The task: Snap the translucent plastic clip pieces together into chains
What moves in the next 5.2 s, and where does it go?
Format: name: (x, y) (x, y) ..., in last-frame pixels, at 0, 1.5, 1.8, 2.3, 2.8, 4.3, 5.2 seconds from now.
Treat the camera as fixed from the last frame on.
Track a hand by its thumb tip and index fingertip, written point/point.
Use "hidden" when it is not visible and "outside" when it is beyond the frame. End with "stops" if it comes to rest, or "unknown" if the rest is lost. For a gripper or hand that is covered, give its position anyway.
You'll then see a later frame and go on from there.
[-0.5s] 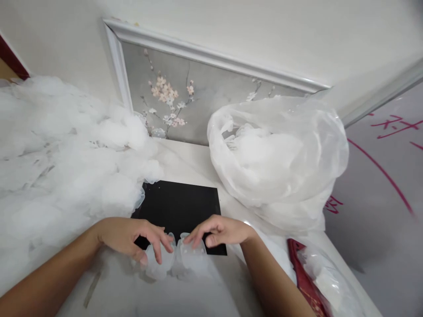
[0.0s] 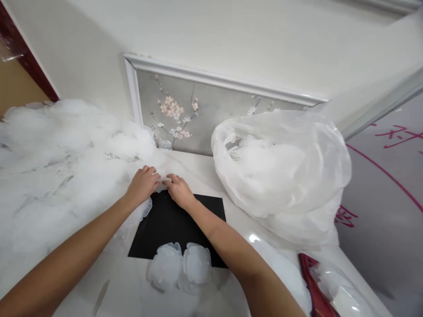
left hand: (159, 181)/(162, 181) (162, 196)/(174, 194) (160, 222)/(169, 211) (171, 206)/(172, 202) (166, 197)/(175, 200) (132, 202)/(128, 201) (165, 197)/(174, 201)
right hand: (169, 187)/(161, 186) (207, 205)/(199, 204) (203, 226)/(200, 198) (206, 207)/(203, 211) (213, 199)/(198, 205) (166, 181)/(166, 184) (201, 208)/(199, 209)

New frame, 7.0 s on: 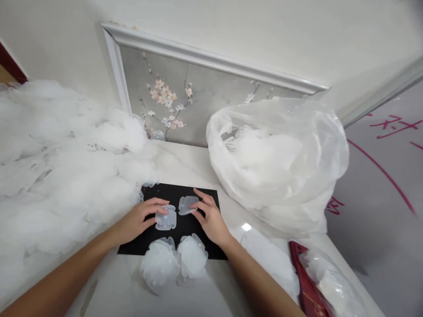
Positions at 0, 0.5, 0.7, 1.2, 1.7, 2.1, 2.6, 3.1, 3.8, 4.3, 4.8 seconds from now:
translucent plastic clip piece: (166, 217) (161, 208) (161, 208) (158, 265) hidden hidden hidden hidden hidden hidden hidden
translucent plastic clip piece: (189, 205) (188, 210) (188, 210) (192, 255) hidden hidden hidden hidden hidden hidden hidden
stack of translucent clip pieces: (159, 264) (159, 264) (159, 264) (154, 272) (168, 261) hidden hidden hidden hidden hidden hidden
stack of translucent clip pieces: (192, 257) (192, 257) (192, 257) (192, 262) (194, 268) (174, 249) (244, 137) hidden hidden hidden hidden
clump of translucent clip pieces: hidden hidden hidden hidden hidden hidden hidden hidden (146, 172) (163, 173) (162, 191)
left hand: (160, 216)/(169, 217) (152, 192)/(163, 194) (149, 188)/(163, 191) (160, 275)/(174, 265) (163, 279)/(173, 241) (171, 240)/(167, 201) (132, 190)/(133, 184) (123, 191)/(121, 179) (136, 189)/(140, 179) (156, 207)/(166, 199) outside
right hand: (195, 210)/(189, 209) (200, 196)/(189, 201) (200, 195)/(189, 201) (185, 262)/(190, 250) (182, 283)/(186, 265) (159, 249)/(174, 238) (250, 126)/(256, 123) (220, 140)/(215, 134) (149, 163)/(135, 160) (184, 180)/(173, 169) (178, 200)/(163, 188)

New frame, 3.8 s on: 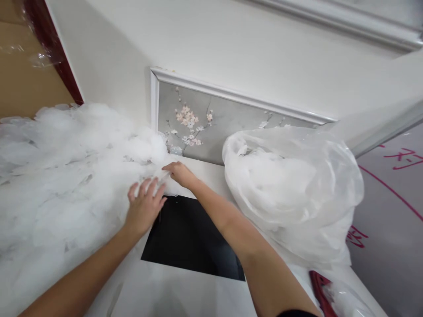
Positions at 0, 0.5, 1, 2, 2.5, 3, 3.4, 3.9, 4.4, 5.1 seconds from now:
clump of translucent clip pieces: (171, 180) (188, 182) (186, 199) (197, 198) stops
translucent plastic clip piece: hidden hidden hidden hidden hidden (202, 212) (189, 217) (186, 222) stops
translucent plastic clip piece: hidden hidden hidden hidden (209, 217) (217, 219) (211, 221) (209, 224) (211, 221) (212, 227)
left hand: (163, 195)/(166, 186) (177, 215)/(186, 208) outside (181, 215)/(185, 213) (191, 214)/(193, 216) (203, 212)/(199, 218) (189, 216)/(189, 211) (175, 232)/(187, 208) (191, 216)/(188, 218) (186, 205)/(190, 211)
right hand: (173, 173)/(160, 169) (204, 191)/(194, 180) (197, 210)/(185, 197) (210, 206)/(208, 196) (219, 217)/(218, 208) (223, 215)/(222, 212) (218, 220)/(215, 213) (222, 228)/(212, 214) (220, 218)/(217, 218) (218, 221)/(215, 219)

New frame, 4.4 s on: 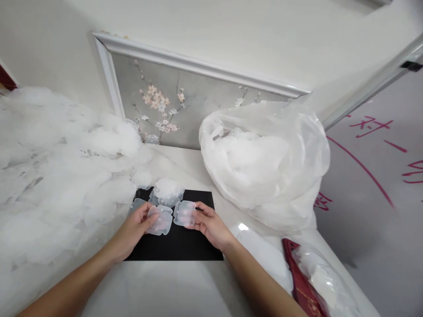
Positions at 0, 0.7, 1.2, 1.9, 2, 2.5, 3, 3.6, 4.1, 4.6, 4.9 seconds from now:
translucent plastic clip piece: (159, 220) (160, 221) (160, 222) (156, 270) (157, 274) stops
translucent plastic clip piece: (185, 214) (187, 219) (187, 221) (185, 249) (185, 249) (185, 249) (185, 249) (185, 249) hidden hidden hidden
translucent plastic clip piece: (138, 206) (138, 206) (138, 206) (138, 206) (138, 206) (141, 208) (154, 222) (155, 223) (160, 273) (153, 242) (153, 243)
translucent plastic clip piece: hidden hidden hidden hidden hidden (168, 199) (179, 212) (181, 214) (186, 253) stops
left hand: (161, 213)/(161, 214) (155, 202)/(163, 207) (154, 203)/(163, 208) (163, 251)/(165, 251) (156, 233)/(158, 234) (141, 216)/(135, 220) (154, 206)/(155, 209) (150, 201)/(161, 207) (157, 283)/(168, 278) (159, 230)/(153, 233) (159, 228)/(153, 231)
right hand: (192, 211)/(192, 209) (191, 214)/(190, 211) (193, 209)/(189, 212) (186, 238)/(183, 240) (185, 229)/(184, 234) (174, 199)/(173, 203) (187, 208)/(185, 203) (192, 200)/(185, 205) (180, 247)/(184, 242) (184, 258)/(179, 243) (183, 248)/(180, 241)

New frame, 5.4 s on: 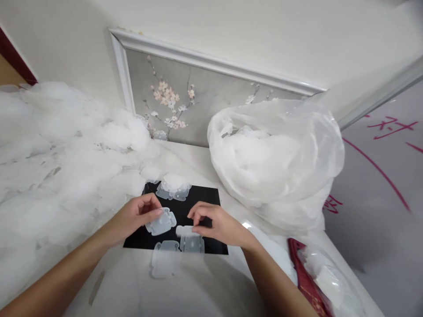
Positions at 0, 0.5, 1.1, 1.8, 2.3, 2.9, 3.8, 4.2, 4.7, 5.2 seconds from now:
translucent plastic clip piece: (161, 221) (166, 259) (166, 259) (166, 259) (166, 259) (166, 259) (166, 259) (166, 259) (166, 259) hidden
translucent plastic clip piece: (190, 238) (194, 257) (194, 257) (194, 257) (194, 257) (194, 257) (194, 257) (194, 257) (194, 257) hidden
translucent plastic clip piece: hidden hidden hidden hidden (164, 185) (168, 206) (169, 207) (171, 207) (168, 203) (164, 257)
translucent plastic clip piece: hidden hidden hidden (191, 209) (194, 211) (193, 209) (192, 210) (191, 211) (192, 208) (194, 257)
left hand: (166, 209)/(159, 215) (159, 228)/(162, 229) (166, 193)/(172, 189) (168, 190)/(173, 178) (165, 177)/(167, 180) (165, 189)/(172, 190) (166, 222)/(180, 194) (167, 218)/(169, 180) (169, 196)/(171, 198) (166, 274)/(174, 262)
right hand: (192, 230)/(197, 231) (210, 221)/(206, 220) (184, 197)/(178, 192) (196, 190)/(193, 198) (197, 203)/(197, 197) (201, 209)/(196, 196) (196, 214)/(190, 205) (194, 217)/(189, 204) (198, 201)/(199, 201) (193, 254)/(194, 243)

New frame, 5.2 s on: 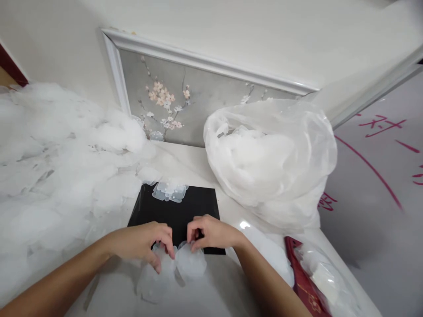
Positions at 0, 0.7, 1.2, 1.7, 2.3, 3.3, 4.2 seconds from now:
translucent plastic clip piece: hidden (161, 194) (162, 211) (159, 208) (160, 210) (164, 262) (164, 262)
translucent plastic clip piece: hidden (175, 199) (188, 208) (186, 210) (186, 212) (192, 258) (192, 258)
translucent plastic clip piece: hidden hidden (163, 191) (163, 191) (163, 191) (163, 191) (168, 213)
translucent plastic clip piece: hidden hidden (177, 187) (177, 187) (177, 187) (177, 187) (188, 211)
left hand: (162, 277)/(170, 265) (160, 191)/(165, 194) (159, 219)/(164, 190) (158, 197)/(157, 204) (150, 190)/(163, 200) (163, 221)/(169, 223) (164, 208)/(166, 200)
right hand: (190, 256)/(191, 245) (189, 199)/(180, 202) (199, 210)/(190, 209) (193, 208)/(192, 203) (199, 199)/(191, 204) (193, 216)/(190, 220) (200, 208)/(198, 205)

